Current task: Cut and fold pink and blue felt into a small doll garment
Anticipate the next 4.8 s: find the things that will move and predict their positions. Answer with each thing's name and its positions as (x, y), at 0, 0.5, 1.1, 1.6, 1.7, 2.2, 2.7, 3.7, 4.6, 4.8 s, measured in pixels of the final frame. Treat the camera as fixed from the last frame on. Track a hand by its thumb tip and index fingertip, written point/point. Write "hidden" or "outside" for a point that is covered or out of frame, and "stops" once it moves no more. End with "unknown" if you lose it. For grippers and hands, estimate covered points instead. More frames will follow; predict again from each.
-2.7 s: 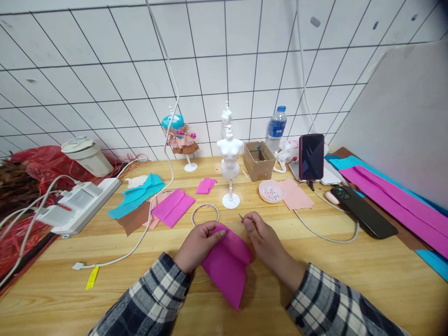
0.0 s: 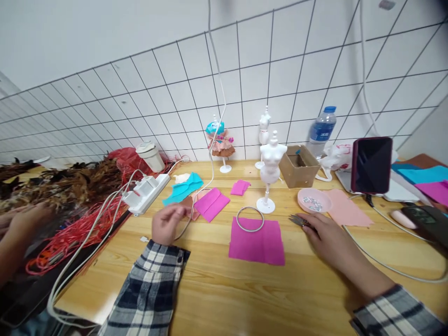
small black thread snips: (300, 221) (302, 225) (301, 224) (300, 223) (300, 223) (300, 223) (300, 221) (298, 239) (305, 227) (301, 229)
brown felt piece: (186, 204) (184, 206) (168, 201) (163, 200) (167, 201) (181, 208) stops
long blue felt piece: (184, 189) (184, 189) (184, 189) (184, 189) (184, 189) (190, 184) (174, 163) (292, 274) (247, 243) (250, 246)
left hand: (184, 206)/(189, 209) (186, 213)/(183, 213) (160, 200)/(162, 202) (149, 201)/(152, 197) (164, 200)/(163, 199) (180, 190)/(181, 180) (162, 175)/(161, 172) (262, 241)/(281, 243) (263, 260)/(260, 257) (255, 252)/(246, 258)
right hand: (306, 226)/(297, 215) (307, 229)/(296, 218) (306, 228)/(296, 217) (305, 228)/(296, 217) (305, 229)/(296, 216) (304, 226)/(295, 216) (305, 222)/(297, 215) (287, 256)/(282, 240) (290, 231)/(292, 232) (286, 236)/(285, 229)

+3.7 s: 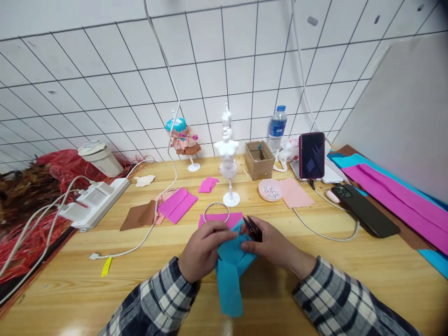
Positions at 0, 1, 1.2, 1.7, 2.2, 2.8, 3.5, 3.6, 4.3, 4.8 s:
small black thread snips: (253, 229) (259, 217) (257, 219) (248, 232) (256, 221) (304, 196) (250, 237) (250, 237) (259, 242) (253, 242)
long blue felt piece: (232, 264) (201, 243) (202, 246) (201, 253) (202, 252) (228, 250) (221, 256) stops
left hand: (220, 238)/(236, 236) (223, 254)/(221, 252) (215, 249)/(209, 257) (209, 251)/(205, 253) (205, 242)/(205, 240) (208, 247)/(208, 249) (199, 240)/(198, 241) (197, 243)/(195, 245) (199, 252)/(198, 244) (203, 250)/(199, 245)
right hand: (241, 247)/(240, 232) (245, 223)/(250, 223) (243, 229)/(245, 222) (237, 243)/(239, 236) (248, 231)/(248, 225) (292, 202)/(299, 197) (246, 241)/(249, 242) (246, 242)/(247, 242) (251, 247)/(254, 248) (249, 244)/(254, 246)

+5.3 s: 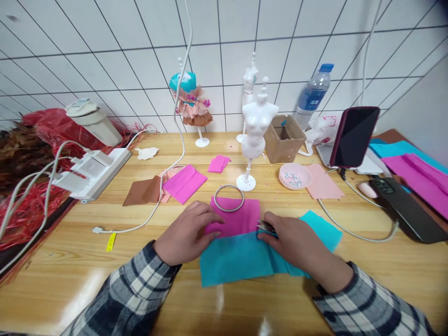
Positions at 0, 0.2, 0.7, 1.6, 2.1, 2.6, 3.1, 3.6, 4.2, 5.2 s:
small black thread snips: (267, 227) (272, 225) (288, 223) (272, 239) (273, 241) (271, 239) (269, 238) (270, 237) (262, 228) (259, 224)
long blue felt piece: (245, 258) (251, 262) (256, 261) (236, 229) (238, 230) (237, 231) (237, 233) (238, 233) (239, 236) (240, 241)
left hand: (219, 233)/(224, 228) (250, 244)/(251, 233) (262, 241)/(252, 245) (241, 220)/(242, 208) (244, 223)/(244, 211) (247, 226)/(247, 210) (250, 226)/(249, 214) (250, 225)/(249, 209) (252, 227)/(250, 203) (255, 225)/(251, 201)
right hand: (263, 235)/(266, 231) (265, 235)/(269, 230) (278, 223)/(288, 227) (268, 221)/(264, 244) (268, 222)/(265, 245) (266, 223)/(266, 244) (265, 224)/(266, 244) (264, 220)/(264, 239) (263, 221)/(270, 241) (263, 220)/(268, 238)

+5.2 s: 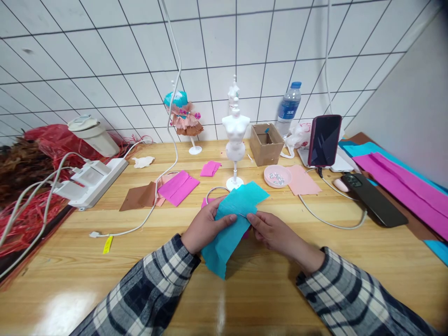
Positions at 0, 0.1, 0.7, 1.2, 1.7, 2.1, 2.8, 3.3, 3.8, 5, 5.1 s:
long blue felt piece: (227, 233) (227, 234) (228, 237) (228, 238) (228, 242) (228, 243) (229, 249) (230, 253) (231, 255) (231, 261) (231, 262)
left hand: (239, 217)/(237, 198) (239, 216)/(237, 199) (243, 219)/(240, 200) (241, 215)/(241, 198) (242, 218)/(241, 198) (242, 219)/(241, 199) (245, 224)/(245, 210) (243, 223)/(247, 213) (245, 225)/(250, 210) (250, 229)/(254, 213) (250, 232)/(255, 214)
right hand: (246, 213)/(254, 230) (246, 213)/(253, 230) (245, 213)/(252, 230) (245, 212)/(252, 230) (245, 214)/(252, 232) (245, 216)/(253, 235) (243, 218)/(248, 232) (244, 218)/(246, 233) (243, 220)/(239, 230) stops

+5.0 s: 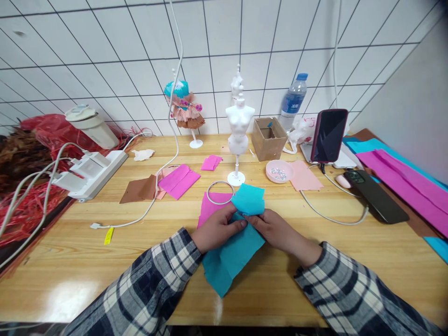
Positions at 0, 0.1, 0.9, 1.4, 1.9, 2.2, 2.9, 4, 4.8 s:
small black thread snips: (244, 217) (244, 216) (246, 218) (266, 199) (265, 203) (275, 205) (258, 205) (245, 195) (257, 193)
long blue felt piece: (231, 254) (231, 255) (230, 255) (229, 248) (227, 224) (229, 227) (229, 224) (221, 218) (245, 224)
small blue felt piece: hidden hidden (247, 199) (255, 193) (253, 195) (253, 206) (127, 177) (134, 175) (134, 175)
left hand: (251, 222)/(255, 207) (252, 225)/(257, 208) (250, 226)/(253, 207) (245, 221)/(249, 207) (220, 198)/(221, 183) (235, 216)/(229, 181) (119, 180)/(100, 173) (224, 213)/(215, 186) (251, 249)/(257, 229)
right hand: (243, 216)/(240, 225) (243, 214)/(242, 225) (244, 214)/(246, 229) (267, 192)/(262, 209) (262, 207)/(262, 198) (258, 208)/(260, 210) (250, 206)/(247, 199) (239, 200)/(239, 199) (247, 195)/(248, 196)

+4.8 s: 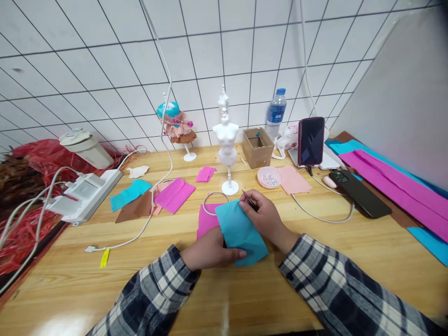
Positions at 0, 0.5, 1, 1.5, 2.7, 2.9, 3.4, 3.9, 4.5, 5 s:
small black thread snips: (250, 201) (260, 190) (236, 214) (237, 213) (234, 213) (242, 211) (259, 206) (266, 211) stops
long blue felt piece: (241, 232) (232, 220) (208, 201) (212, 202) (208, 202) (205, 202) (235, 223) stops
left hand: (247, 257)/(253, 236) (239, 233)/(238, 228) (219, 212)/(217, 205) (225, 216)/(222, 206) (219, 213)/(216, 204) (221, 214)/(218, 205) (164, 197)/(165, 193) (150, 171)/(147, 171) (148, 173)/(146, 171) (146, 162)/(146, 166)
right hand: (241, 204)/(242, 204) (252, 190)/(249, 193) (237, 209)/(235, 222) (237, 209)/(235, 222) (232, 215)/(234, 226) (241, 208)/(246, 219) (259, 209)/(257, 206) (262, 212)/(260, 206) (262, 212)/(260, 206) (261, 210)/(261, 202)

